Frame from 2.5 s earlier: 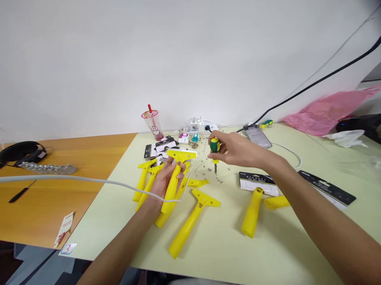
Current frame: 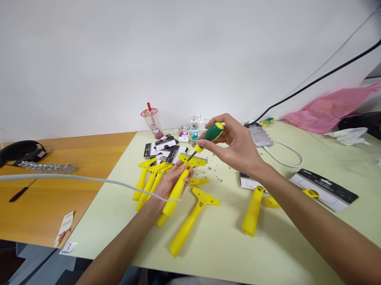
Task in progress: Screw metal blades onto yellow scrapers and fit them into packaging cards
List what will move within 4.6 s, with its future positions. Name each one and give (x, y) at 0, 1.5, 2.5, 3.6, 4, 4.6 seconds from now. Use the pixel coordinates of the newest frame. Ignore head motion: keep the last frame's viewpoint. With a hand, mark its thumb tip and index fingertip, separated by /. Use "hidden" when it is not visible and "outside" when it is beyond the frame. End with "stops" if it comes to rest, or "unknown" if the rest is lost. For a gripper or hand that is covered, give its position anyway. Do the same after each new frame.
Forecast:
green and yellow screwdriver: (205, 140) (204, 143) (206, 142) (205, 144) (205, 144) (203, 149)
right hand: (198, 145)/(207, 129) (196, 150)/(204, 132) (197, 148)/(205, 130) (195, 151)/(203, 134) (195, 153)/(201, 133) (192, 159)/(195, 141)

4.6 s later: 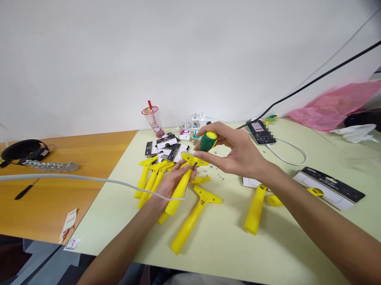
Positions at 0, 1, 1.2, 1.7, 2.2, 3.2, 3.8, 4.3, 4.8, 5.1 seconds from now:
yellow scraper with metal blade: (185, 178) (186, 179) (186, 179) (187, 180) (187, 180) (187, 180) (187, 181) (187, 184) stops
green and yellow screwdriver: (204, 147) (203, 151) (204, 150) (212, 135) (204, 142) (205, 143) (205, 143) (204, 144) stops
left hand: (190, 166)/(186, 159) (191, 168)/(187, 161) (191, 167)/(187, 162) (191, 168)/(187, 163) (192, 167)/(187, 163) (192, 167)/(187, 163) (193, 169)/(188, 165) (192, 162)/(193, 165) stops
right hand: (194, 157)/(197, 139) (196, 162)/(190, 144) (196, 158)/(192, 141) (203, 142)/(205, 123) (198, 148)/(199, 130) (198, 149)/(199, 132) (199, 150)/(198, 132) (197, 152)/(195, 134) (195, 156)/(191, 138) (197, 155)/(192, 137)

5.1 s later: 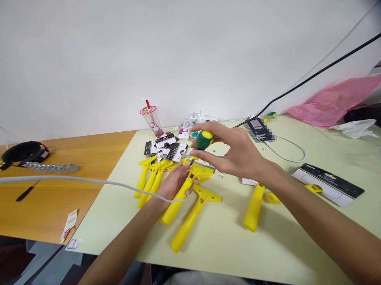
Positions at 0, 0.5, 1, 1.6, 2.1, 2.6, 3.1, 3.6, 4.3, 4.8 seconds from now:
left hand: (192, 163)/(193, 166) (191, 162)/(195, 164) (193, 163)/(194, 166) (189, 161)/(189, 170) (188, 161)/(189, 168) (191, 163)/(191, 166) (197, 169)/(192, 167) (196, 169)/(188, 167) (194, 167)/(188, 168) (192, 166)/(186, 167)
right hand: (194, 153)/(188, 135) (193, 152)/(191, 132) (192, 146)/(197, 128) (193, 145)/(198, 127) (192, 149)/(197, 129) (191, 156)/(186, 134) (189, 156)/(182, 128) (189, 157)/(179, 135) (194, 153)/(180, 122) (193, 151)/(183, 129)

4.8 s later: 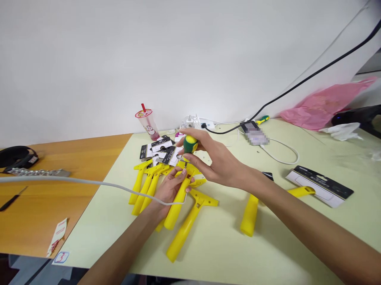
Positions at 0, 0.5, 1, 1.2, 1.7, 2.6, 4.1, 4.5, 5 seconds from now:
green and yellow screwdriver: (189, 148) (193, 153) (192, 151) (192, 153) (194, 153) (190, 155) stops
right hand: (188, 156)/(178, 134) (187, 157)/(182, 146) (190, 157)/(178, 144) (187, 158)/(179, 149) (185, 159)/(184, 149) (186, 160)/(183, 154) (185, 160)/(184, 155) (185, 165)/(183, 154) (187, 159)/(182, 159)

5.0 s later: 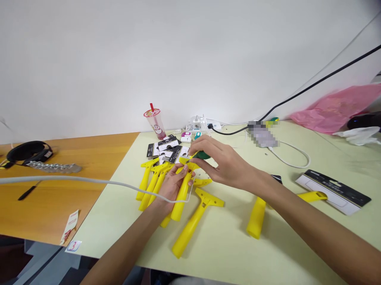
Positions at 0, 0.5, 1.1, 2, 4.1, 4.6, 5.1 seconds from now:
yellow scraper with metal blade: (185, 184) (186, 185) (185, 184) (185, 183) (183, 171) (196, 123) (194, 123)
green and yellow screwdriver: (200, 155) (201, 156) (200, 155) (206, 159) hidden hidden (268, 154)
left hand: (192, 167)/(184, 166) (192, 168)/(185, 168) (192, 167)/(183, 167) (193, 167)/(184, 165) (193, 151)/(188, 146) (203, 129)/(205, 123) (200, 132)/(203, 117)
right hand: (197, 158)/(192, 157) (191, 160)/(195, 156) (189, 165)/(197, 152) (184, 160)/(216, 164) unknown

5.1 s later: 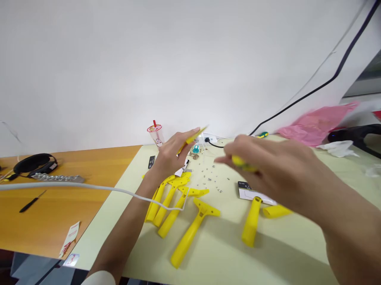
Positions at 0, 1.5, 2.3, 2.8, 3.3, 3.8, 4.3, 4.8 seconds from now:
yellow scraper with metal blade: (190, 139) (205, 146) (176, 139) (119, 128) (133, 111) (137, 108) (166, 119) (175, 123)
green and yellow screwdriver: (242, 163) (243, 140) (227, 142) (184, 161) (191, 147) (203, 141) (206, 140) (201, 137)
black and white packaging card: (182, 168) (182, 168) (182, 168) (172, 166) (179, 139) (191, 134) (192, 131) (192, 131)
left hand: (195, 146)/(197, 134) (204, 154)/(208, 144) (173, 136)/(171, 131) (111, 120)/(109, 119) (122, 110)/(120, 120) (124, 113)/(122, 123) (150, 119)/(146, 128) (162, 123)/(158, 132)
right hand: (222, 155)/(230, 153) (221, 148)/(225, 146) (206, 146)/(212, 146) (174, 178)/(178, 159) (173, 153)/(184, 123) (185, 147)/(200, 116) (186, 144)/(202, 113) (183, 143)/(195, 111)

